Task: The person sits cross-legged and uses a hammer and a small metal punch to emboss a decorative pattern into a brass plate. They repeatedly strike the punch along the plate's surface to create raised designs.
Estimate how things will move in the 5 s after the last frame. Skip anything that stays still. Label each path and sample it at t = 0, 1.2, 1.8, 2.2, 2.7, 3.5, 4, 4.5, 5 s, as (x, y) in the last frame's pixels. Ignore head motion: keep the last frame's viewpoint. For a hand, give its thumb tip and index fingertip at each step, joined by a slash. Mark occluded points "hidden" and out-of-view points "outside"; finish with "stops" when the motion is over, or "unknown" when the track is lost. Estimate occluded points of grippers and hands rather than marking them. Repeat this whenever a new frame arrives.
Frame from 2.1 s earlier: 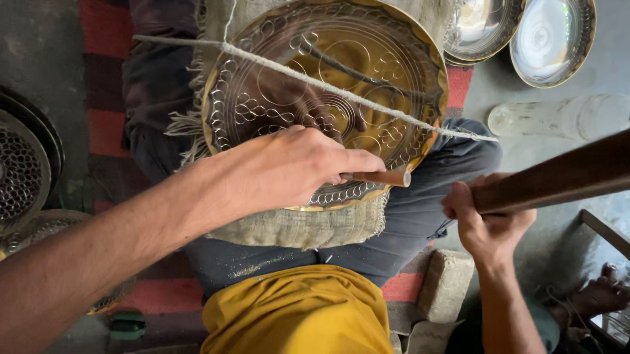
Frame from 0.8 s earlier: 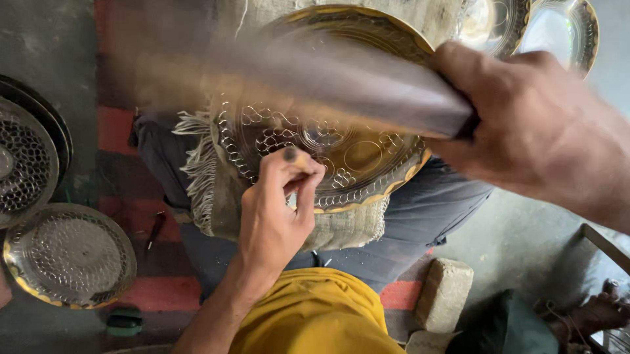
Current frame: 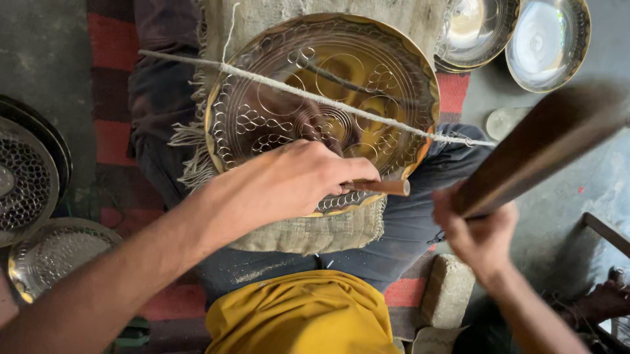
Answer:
dark wooden mallet stick: (537, 148) (435, 199) (429, 125) (374, 111) (219, 69) (453, 122) (499, 204) (548, 195) (407, 138)
small punch with wooden handle: (374, 186) (384, 197) (362, 161) (308, 159) (291, 173) (369, 168) (380, 169) (387, 185) (328, 161)
left hand: (339, 191)/(377, 176) (333, 177)/(392, 183) (342, 180)/(365, 151) (319, 171)/(308, 145) (316, 176)/(292, 163) (340, 180)/(367, 154) (342, 176)/(382, 159) (329, 165)/(390, 173) (341, 169)/(360, 139)
right hand: (437, 196)/(447, 200) (424, 208)/(442, 205) (466, 166)/(486, 137) (468, 134)/(477, 111) (423, 118)/(418, 65) (454, 169)/(470, 145) (430, 204)/(444, 200) (445, 192)/(453, 199) (461, 158)/(475, 138)

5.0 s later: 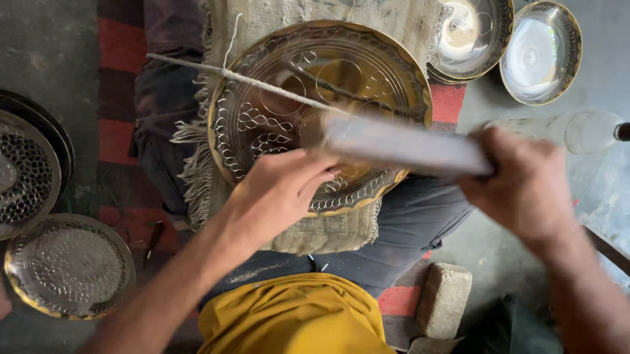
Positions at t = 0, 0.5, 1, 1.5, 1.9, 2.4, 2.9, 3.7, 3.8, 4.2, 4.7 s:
dark wooden mallet stick: (404, 146) (319, 110) (220, 106) (309, 131) (327, 83) (495, 145) (474, 221) (431, 146) (481, 100) (363, 58) (332, 127)
small punch with wooden handle: (325, 165) (287, 165) (282, 174) (294, 165) (343, 159) (377, 166) (397, 205) (374, 168) (370, 163) (321, 158) (295, 164)
left hand: (338, 174)/(356, 145) (311, 174)/(290, 160) (315, 175)/(290, 168) (318, 170)/(301, 161) (338, 175)/(340, 150) (355, 177)/(381, 156) (350, 178)/(379, 189) (333, 166)/(373, 154) (337, 171)/(365, 148) (322, 171)/(319, 147) (317, 168)/(300, 160)
right hand: (456, 166)/(469, 147) (442, 108)/(434, 84) (406, 116)/(397, 85) (411, 110)/(416, 83) (449, 138)/(460, 111) (447, 196)/(466, 195) (424, 215)/(427, 221) (448, 185)/(469, 173) (456, 167)/(480, 154) (448, 122)/(464, 95) (449, 120)/(436, 96)

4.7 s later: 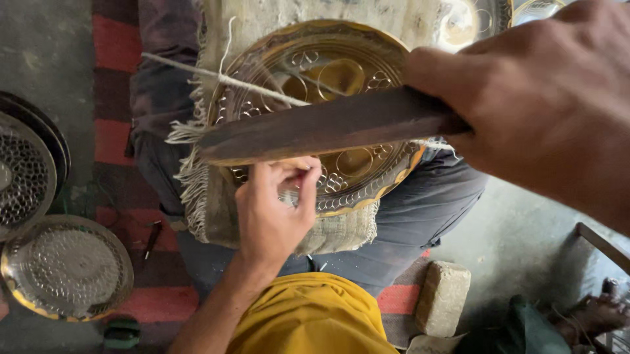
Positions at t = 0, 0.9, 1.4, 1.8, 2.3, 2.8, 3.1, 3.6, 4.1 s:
dark wooden mallet stick: (330, 126) (533, 209) (458, 154) (448, 162) (417, 157) (369, 114) (356, 83) (352, 79) (503, 23)
small punch with wooden handle: (293, 163) (391, 192) (369, 162) (372, 160) (344, 156) (315, 152) (234, 171) (188, 79) (226, 44)
white cord: (297, 102) (297, 102) (297, 102) (297, 102) (297, 102) (297, 102) (297, 102) (175, 38) (313, 50)
left hand: (315, 167)/(298, 159) (337, 166)/(393, 177) (337, 171)/(365, 151) (334, 161)/(375, 150) (327, 167)/(359, 157) (320, 161)/(315, 143) (274, 174)/(248, 161) (226, 123)/(187, 80) (241, 90)/(217, 33)
right hand: (448, 118)/(435, 94) (438, 207)/(452, 207) (463, 182)/(491, 179) (436, 196)/(462, 195) (452, 184)/(464, 160) (473, 120)/(486, 102) (432, 122)/(452, 86) (429, 99)/(445, 78) (427, 73)/(437, 56)

